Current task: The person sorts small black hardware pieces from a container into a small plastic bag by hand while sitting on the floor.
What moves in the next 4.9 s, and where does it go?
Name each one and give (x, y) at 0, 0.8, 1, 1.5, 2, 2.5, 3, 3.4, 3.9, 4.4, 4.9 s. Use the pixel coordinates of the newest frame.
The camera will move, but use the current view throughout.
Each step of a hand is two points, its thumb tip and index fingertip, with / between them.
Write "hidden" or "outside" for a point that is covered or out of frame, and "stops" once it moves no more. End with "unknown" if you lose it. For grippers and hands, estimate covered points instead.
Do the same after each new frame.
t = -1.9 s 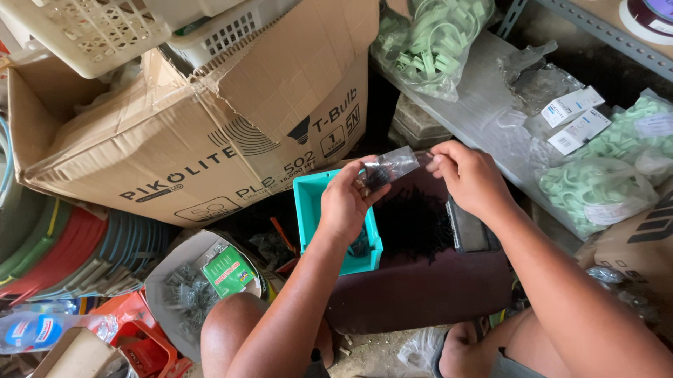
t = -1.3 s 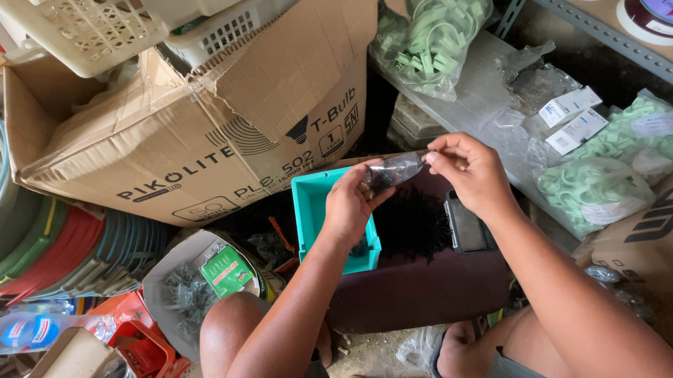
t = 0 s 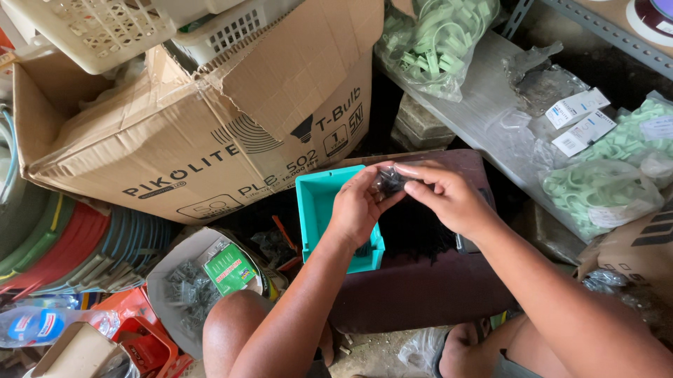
small clear bag of black hardware: (391, 178) (396, 165) (398, 166) (398, 166) (396, 165) (398, 166) (401, 170) (401, 173) (399, 180) (405, 171) (401, 172)
right hand: (397, 189)/(390, 167) (404, 198)/(403, 201) (402, 218)/(400, 217) (409, 220)/(403, 211) (402, 209)/(392, 203) (444, 149)/(445, 137) (425, 163)/(418, 153) (416, 172)/(409, 160) (406, 191)/(397, 170) (435, 163)/(430, 157) (412, 209)/(413, 217)

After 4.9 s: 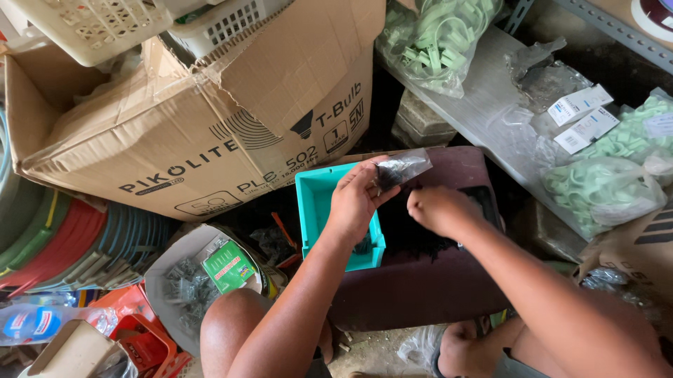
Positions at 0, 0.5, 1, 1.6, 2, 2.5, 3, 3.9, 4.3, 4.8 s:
left hand: (371, 168)/(383, 159) (371, 168)/(383, 157) (369, 167)/(381, 154) (374, 168)/(387, 158) (375, 167)/(388, 157) (382, 170)/(395, 160) (385, 171)/(399, 162) (368, 166)/(381, 155) stops
right hand: (413, 206)/(414, 214) (401, 235)/(403, 238) (408, 214)/(406, 204) (447, 158)/(452, 143) (445, 152)/(444, 139) (426, 163)/(418, 151) (416, 180)/(412, 168) (432, 214)/(435, 206) (437, 214)/(441, 227) (423, 180)/(420, 175)

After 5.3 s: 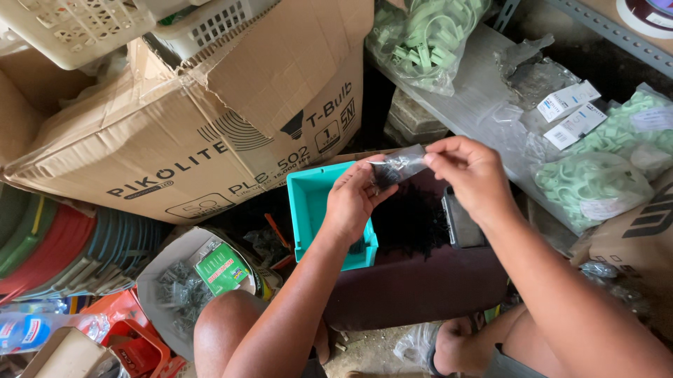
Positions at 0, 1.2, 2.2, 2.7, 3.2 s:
small clear bag of black hardware: (399, 166) (398, 172) (400, 176) stops
left hand: (366, 169)/(379, 157) (385, 175)/(388, 165) (390, 174)/(393, 163) (391, 173)/(395, 167) (403, 184)/(396, 167)
right hand: (427, 159)/(429, 146) (407, 170)/(407, 153) (413, 169)/(415, 164) (415, 165)/(417, 156) (407, 172)/(410, 166)

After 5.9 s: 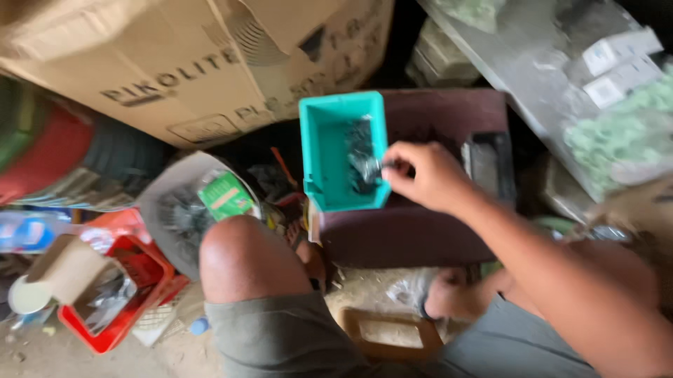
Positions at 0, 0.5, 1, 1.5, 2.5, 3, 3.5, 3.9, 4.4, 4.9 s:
small empty clear plastic bag: hidden hidden hidden hidden hidden (441, 140) (409, 139) (410, 113) (400, 145) (389, 115)
left hand: outside/(413, 0) (325, 61)/(332, 64) outside unknown
right hand: (384, 172)/(382, 163) (358, 195)/(361, 196) (354, 183)/(357, 188) (464, 133)/(467, 135) (479, 149)/(491, 153) (459, 138)/(458, 133) (439, 127)/(435, 125) (423, 129)/(421, 126) (418, 146)/(418, 143) (430, 163)/(433, 161)

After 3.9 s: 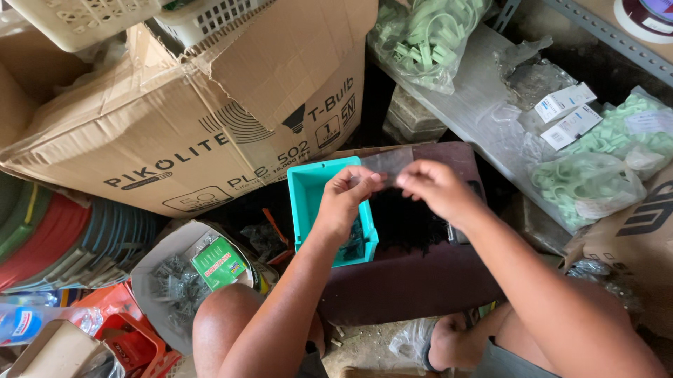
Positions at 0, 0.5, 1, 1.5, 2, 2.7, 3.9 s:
small empty clear plastic bag: (386, 168) (380, 197) (366, 172) (356, 163) (379, 179) (393, 193) (399, 182)
left hand: (381, 176)/(376, 176) (389, 203)/(385, 193) (365, 168)/(371, 178) (352, 159)/(363, 176) (375, 176)/(379, 180) (392, 194)/(392, 189) (447, 233)/(466, 242)
right hand: (399, 181)/(398, 177) (397, 197)/(396, 193) (412, 208)/(415, 205) (415, 211)/(412, 208) (420, 207)/(423, 217) (422, 159)/(420, 151) (419, 174)/(421, 168)

